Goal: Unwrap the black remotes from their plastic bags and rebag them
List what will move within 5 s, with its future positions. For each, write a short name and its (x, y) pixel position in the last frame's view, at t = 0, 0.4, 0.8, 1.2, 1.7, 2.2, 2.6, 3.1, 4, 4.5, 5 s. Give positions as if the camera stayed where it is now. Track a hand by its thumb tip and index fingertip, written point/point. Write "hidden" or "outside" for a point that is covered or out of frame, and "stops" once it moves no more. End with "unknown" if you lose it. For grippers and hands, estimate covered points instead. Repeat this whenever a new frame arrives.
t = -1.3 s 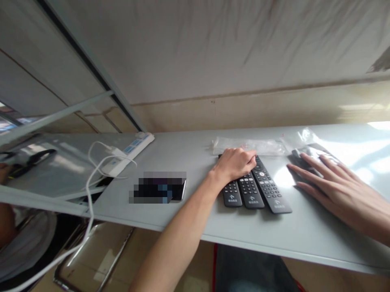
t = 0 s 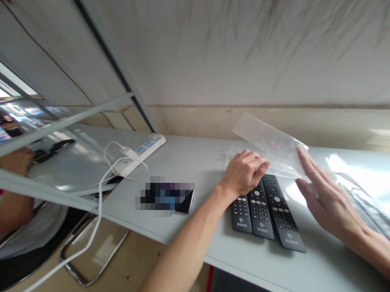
clear plastic bag: (270, 140) (252, 143) (277, 161) (262, 166) (251, 163) (262, 163) (259, 164) (245, 163) (243, 168) (249, 169) (247, 171)
left hand: (269, 164)/(265, 164) (280, 175)/(283, 150) (246, 156)/(261, 145) (238, 156)/(247, 148) (233, 156)/(236, 153) (239, 154)/(241, 156) (257, 168)/(264, 161) (263, 167)/(260, 172) (275, 173)/(268, 173) (279, 177)/(275, 177) (280, 177)/(275, 178)
right hand: (295, 181)/(301, 152) (280, 192)/(276, 166) (284, 187)/(296, 157) (293, 181)/(304, 154) (286, 182)/(277, 178) (288, 180)/(282, 165) (289, 179)/(283, 178) (289, 181)/(282, 169) (288, 183)/(284, 179) (292, 182)/(296, 182) (292, 181)/(295, 183)

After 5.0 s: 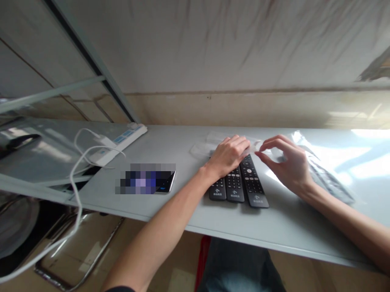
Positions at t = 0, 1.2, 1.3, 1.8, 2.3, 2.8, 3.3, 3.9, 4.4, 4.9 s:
clear plastic bag: (224, 149) (227, 148) (227, 147) (227, 147) (223, 146) (222, 149) (224, 150) (220, 145) (212, 149) (214, 150)
left hand: (251, 150)/(248, 153) (238, 149)/(248, 143) (235, 147)/(246, 142) (245, 148)/(246, 149) (245, 149)/(253, 144) (249, 152)/(242, 156) (248, 150)/(250, 149) (236, 147)/(249, 147) (240, 152)/(245, 150) (243, 153)/(246, 152)
right hand: (259, 151)/(262, 152) (263, 148)/(260, 150) (264, 147)/(262, 144) (261, 149)/(269, 129) (262, 151)/(256, 151) (257, 155)/(259, 157) (254, 154)/(258, 141) (258, 152)/(250, 151) (256, 158)/(242, 155) (253, 161)/(236, 156)

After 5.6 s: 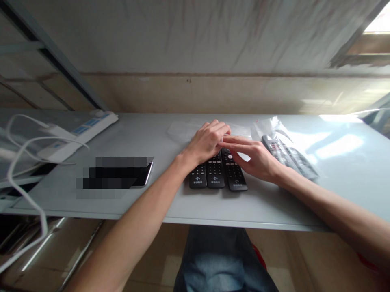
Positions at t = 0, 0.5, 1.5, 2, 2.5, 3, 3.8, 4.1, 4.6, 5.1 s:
clear plastic bag: (195, 134) (193, 138) (190, 135) (188, 135) (188, 133) (189, 137) (218, 135) (218, 134) (219, 133) (239, 115)
black remote control: (233, 166) (233, 166) (247, 145) (254, 134) (253, 134) (245, 133) (231, 127) (204, 134) (198, 134) (222, 113)
left hand: (224, 139)/(226, 140) (223, 138)/(225, 140) (216, 137)/(222, 132) (218, 131)/(221, 130) (219, 133)/(220, 135) (219, 141)/(224, 136) (214, 139)/(220, 128) (216, 138)/(221, 133) (218, 135)/(225, 125) (217, 133)/(221, 122)

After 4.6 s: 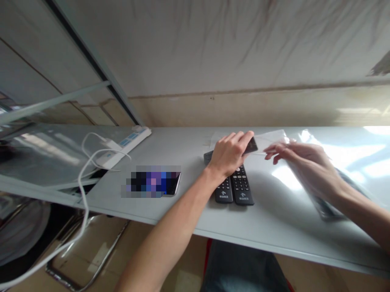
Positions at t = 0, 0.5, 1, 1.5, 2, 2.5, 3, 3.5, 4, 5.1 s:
clear plastic bag: (246, 148) (273, 128) (310, 138) (306, 150) (294, 161) (304, 161) stops
black remote control: (232, 152) (260, 133) (301, 142) (307, 157) (293, 162) (303, 162) stops
clear plastic bag: hidden (249, 142) (249, 142) (249, 142) (249, 142) (249, 142) (249, 142) (249, 142) (250, 130) (245, 128)
left hand: (244, 148)/(251, 139) (242, 147)/(247, 136) (261, 152)/(265, 137) (250, 155)/(249, 148) (248, 156)/(247, 149) (248, 156)/(247, 149) (246, 155)/(249, 149) (241, 152)/(253, 134) (239, 144)/(248, 142) (233, 140)/(244, 148)
right hand: (275, 148)/(266, 153) (278, 145)/(270, 145) (295, 132)/(292, 136) (276, 148)/(279, 134) (279, 159)/(274, 134) (287, 163)/(273, 138) (265, 157)/(258, 145) (269, 156)/(261, 144) (278, 148)/(276, 124) (281, 146)/(285, 116)

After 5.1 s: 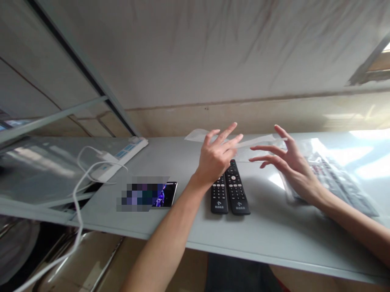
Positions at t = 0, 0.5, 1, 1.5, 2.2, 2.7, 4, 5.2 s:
clear plastic bag: (235, 142) (250, 156) (264, 150) (241, 111) (228, 139) (234, 144) (235, 155) (223, 160)
left hand: (227, 150)/(239, 157) (235, 160)/(240, 163) (239, 153)/(244, 150) (239, 141)/(241, 151) (256, 148)/(247, 152) (215, 131)/(225, 133) (229, 160)/(258, 138) (242, 160)/(246, 166)
right hand: (271, 155)/(274, 126) (262, 160)/(261, 163) (284, 150)/(280, 146) (265, 156)/(277, 126) (259, 165)/(257, 170) (264, 157)/(266, 165) (260, 162)/(260, 140) (254, 172)/(250, 172)

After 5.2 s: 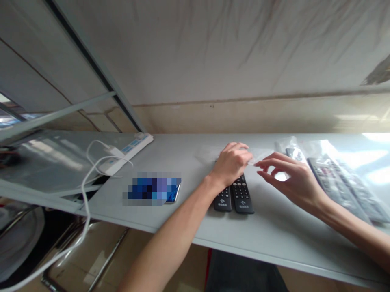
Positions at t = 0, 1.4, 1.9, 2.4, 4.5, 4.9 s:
clear plastic bag: (229, 157) (228, 162) (224, 162) (224, 158) (217, 157) (216, 158)
black remote control: (241, 191) (241, 191) (241, 191) (241, 191) (291, 160) (276, 154)
left hand: (247, 159)/(251, 165) (261, 168)/(257, 167) (263, 164)/(255, 163) (244, 161)/(262, 153) (245, 159)/(248, 156) (245, 163)/(246, 160)
right hand: (259, 171)/(255, 171) (266, 167)/(264, 167) (262, 169)/(260, 166) (265, 171)/(260, 169) (316, 133)/(311, 145) (299, 142)/(299, 141)

